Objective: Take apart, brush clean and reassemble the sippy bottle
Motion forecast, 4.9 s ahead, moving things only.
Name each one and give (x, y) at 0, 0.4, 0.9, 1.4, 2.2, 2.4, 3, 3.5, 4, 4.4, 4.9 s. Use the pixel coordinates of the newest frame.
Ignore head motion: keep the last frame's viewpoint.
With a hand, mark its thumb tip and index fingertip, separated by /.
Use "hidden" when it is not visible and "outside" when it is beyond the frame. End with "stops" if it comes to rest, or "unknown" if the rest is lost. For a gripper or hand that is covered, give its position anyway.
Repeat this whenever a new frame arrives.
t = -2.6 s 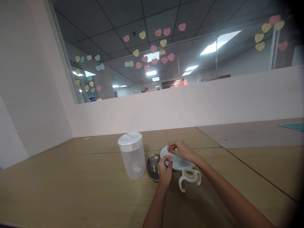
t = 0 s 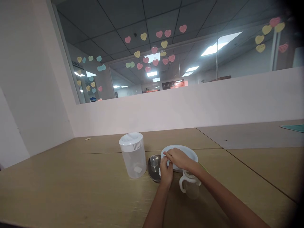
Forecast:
thin wire straw brush: hidden hidden hidden hidden (183, 141) (185, 141) (184, 151) (178, 155) (172, 160) stops
clear weighted straw with valve disc: (168, 161) (168, 161) (168, 162) (168, 162) (173, 162) (174, 162) (177, 161) (169, 159) (176, 158) (177, 159) (177, 153)
left hand: (172, 160)/(174, 157) (172, 158)/(174, 159) (173, 158)/(175, 159) (172, 160)/(174, 161) (173, 162)/(175, 162) (174, 162)/(176, 163) (176, 164)/(178, 166) (172, 161)/(175, 159) (161, 164)/(164, 161) (162, 169)/(163, 162) (163, 170)/(163, 161)
right hand: (164, 152)/(169, 161) (164, 149)/(170, 160) (165, 152)/(170, 157) (169, 151)/(174, 157) (186, 133)/(195, 147) (190, 131)/(199, 142) (189, 149)/(189, 149) (173, 162)/(170, 162) (179, 160)/(177, 161) (179, 162)/(177, 164) (175, 152)/(173, 153)

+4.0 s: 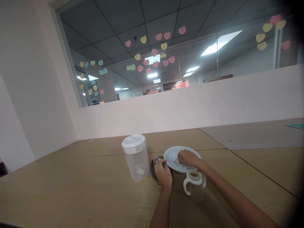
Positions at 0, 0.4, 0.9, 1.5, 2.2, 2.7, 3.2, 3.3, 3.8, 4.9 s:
clear weighted straw with valve disc: (179, 159) (181, 160) (181, 154) (193, 172) (198, 181) stops
white screw collar with silicone spout: hidden hidden hidden hidden (170, 162) (170, 157) (170, 159) (170, 160) (173, 164) (164, 160)
left hand: (164, 165)/(167, 162) (165, 170)/(166, 163) (166, 171)/(166, 162) (164, 168)/(163, 160) (166, 165)/(166, 161) (169, 163)/(164, 154) (168, 161)/(168, 156) (167, 162)/(168, 156) (169, 164)/(173, 166) (163, 162)/(166, 165)
right hand: (182, 161)/(180, 162) (182, 163)/(180, 165) (178, 153)/(177, 154) (191, 168)/(182, 159) (174, 173)/(166, 158) (172, 163)/(167, 155) (172, 163)/(168, 158) (172, 163)/(168, 159) (177, 166)/(173, 164) (169, 165)/(164, 159)

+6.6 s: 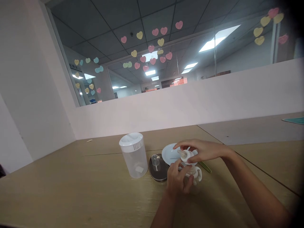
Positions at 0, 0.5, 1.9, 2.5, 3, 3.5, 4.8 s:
white screw collar with silicone spout: (187, 156) (189, 163) (189, 167) stops
left hand: (192, 177)/(191, 166) (191, 175)/(189, 164) (196, 177)/(185, 161) (195, 176)/(184, 162) (194, 176)/(184, 162) (193, 176)/(181, 160) (173, 165)/(169, 154)
right hand: (190, 161)/(177, 150) (195, 168)/(191, 155) (185, 157)/(185, 158) (183, 156)/(186, 156) (182, 157)/(179, 151) (178, 155)/(177, 150) (185, 170)/(185, 164)

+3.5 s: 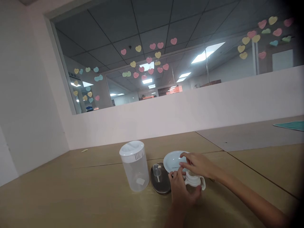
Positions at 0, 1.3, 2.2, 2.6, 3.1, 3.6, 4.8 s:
clear dome cap: (157, 170) (157, 170) (159, 168) (188, 179) (193, 172) stops
left hand: (198, 186)/(185, 169) (177, 175)/(172, 163) (163, 170)/(158, 162) (194, 188)/(188, 181) (194, 183)/(186, 166) (194, 182)/(189, 170) (198, 186)/(191, 174)
right hand: (182, 164)/(180, 159) (190, 180)/(189, 173) (190, 180)/(189, 169) (197, 186)/(193, 178) (197, 178)/(196, 164) (198, 178)/(193, 166) (196, 179)/(192, 165)

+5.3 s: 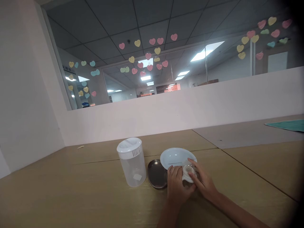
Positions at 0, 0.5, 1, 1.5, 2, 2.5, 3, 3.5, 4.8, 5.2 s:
white screw collar with silicone spout: (189, 172) (189, 172) (188, 170) (189, 171) (187, 171) (187, 171) (188, 170) (189, 171) (197, 169) (209, 159)
clear dome cap: (189, 169) (203, 159) (191, 160) (189, 161) stops
left hand: (195, 182)/(187, 170) (197, 184)/(187, 170) (198, 184)/(186, 169) (199, 185)/(187, 170) (193, 183)/(187, 173) (191, 184)/(182, 164) (193, 183)/(183, 164) stops
right hand: (191, 172)/(188, 160) (204, 166)/(207, 155) (196, 162)/(191, 152) (196, 162)/(192, 153) (189, 172)/(187, 159) (186, 175)/(187, 158) (190, 174)/(187, 159) (197, 166)/(192, 158) (194, 170)/(194, 162) (202, 160)/(208, 155)

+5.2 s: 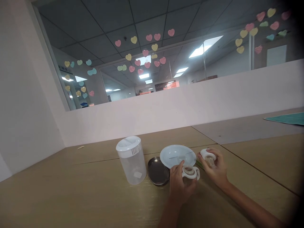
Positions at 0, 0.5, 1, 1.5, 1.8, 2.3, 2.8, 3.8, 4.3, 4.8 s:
white screw collar with silicone spout: (208, 155) (200, 152) (202, 152) (192, 158) (191, 156) (193, 155) (196, 154) (195, 156) (191, 158) (188, 159)
left hand: (193, 180)/(185, 162) (193, 181)/(185, 162) (194, 181)/(185, 162) (194, 181)/(185, 162) (194, 181)/(185, 162) (194, 181)/(186, 163) (194, 181)/(186, 163) (194, 181)/(182, 160) (177, 168)/(166, 156) (144, 162)/(126, 166)
right hand: (200, 156)/(207, 151) (196, 156)/(197, 148) (199, 156)/(199, 148) (190, 161)/(188, 154) (191, 159)/(188, 154) (192, 158)/(192, 152) (194, 157)/(197, 156) (197, 159)/(190, 151) (191, 160)/(191, 154) (193, 159)/(187, 155)

